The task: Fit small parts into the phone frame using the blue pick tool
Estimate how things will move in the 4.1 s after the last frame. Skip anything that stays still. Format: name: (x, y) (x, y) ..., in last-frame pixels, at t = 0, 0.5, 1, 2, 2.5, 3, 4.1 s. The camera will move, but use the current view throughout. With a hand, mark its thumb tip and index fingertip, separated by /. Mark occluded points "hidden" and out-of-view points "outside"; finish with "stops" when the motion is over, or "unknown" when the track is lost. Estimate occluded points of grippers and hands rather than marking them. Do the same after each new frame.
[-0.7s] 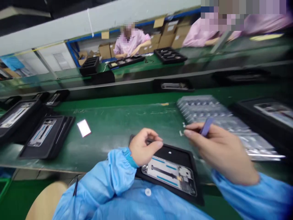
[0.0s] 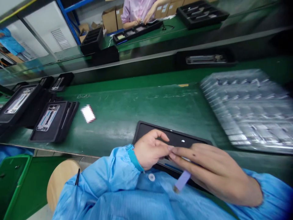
blue pick tool: (182, 181) (185, 170) (187, 162) (179, 158) (180, 162) (255, 164) (217, 163)
black foam tray: (176, 144) (176, 151) (175, 151) (174, 152) (174, 152) (175, 153) (172, 152)
phone frame with blue strips: (170, 166) (177, 158) (174, 158) (172, 157) (172, 157) (179, 159) (177, 159)
left hand: (183, 151)/(167, 141) (160, 152)/(160, 142) (160, 156)/(161, 144) (160, 157)/(161, 146) (160, 156)/(160, 146) (158, 155)/(159, 145) (157, 154)/(159, 145)

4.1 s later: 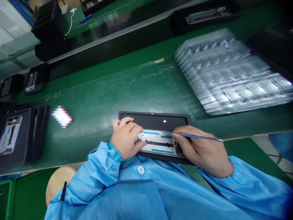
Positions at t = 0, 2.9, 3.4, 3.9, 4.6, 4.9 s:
blue pick tool: (195, 136) outside hidden hidden (162, 123) (173, 123)
black foam tray: (156, 134) outside outside outside hidden hidden
phone frame with blue strips: (159, 144) outside outside outside hidden hidden
black foam tray: (13, 137) hidden hidden (156, 132) (149, 132) (154, 131)
phone frame with blue strips: (10, 134) hidden hidden (158, 127) (149, 130) (155, 135)
right hand: (175, 133)/(171, 135) outside (218, 22)/(222, 21) unknown

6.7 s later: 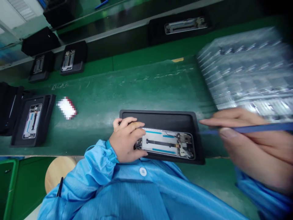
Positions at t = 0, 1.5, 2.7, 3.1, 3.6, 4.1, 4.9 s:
blue pick tool: (250, 129) (204, 137) (203, 137) (200, 139) (200, 138) (204, 137) (209, 140)
right hand: (216, 130)/(193, 119) (177, 133)/(174, 136) (178, 132)/(176, 134) (175, 134)/(171, 134) (177, 134)/(174, 135) (176, 132)/(173, 134) (180, 133)/(176, 134)

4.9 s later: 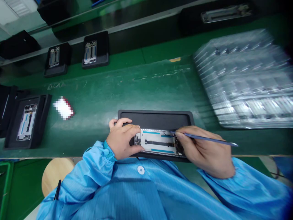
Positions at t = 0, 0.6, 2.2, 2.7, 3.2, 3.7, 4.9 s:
blue pick tool: (204, 139) (191, 142) (218, 181) (201, 130) (195, 135) (195, 133) (192, 134)
left hand: (143, 149)/(141, 133) (144, 149)/(142, 132) (121, 130)/(124, 125) (118, 131)/(124, 126) (118, 131)/(125, 127) (139, 136)/(145, 134) (141, 139)/(146, 138)
right hand: (177, 132)/(173, 132) (171, 134)/(167, 135) (193, 153)/(184, 149) (177, 129)/(173, 132) (173, 130)/(170, 131) (173, 129)/(171, 132) (171, 131)/(168, 132)

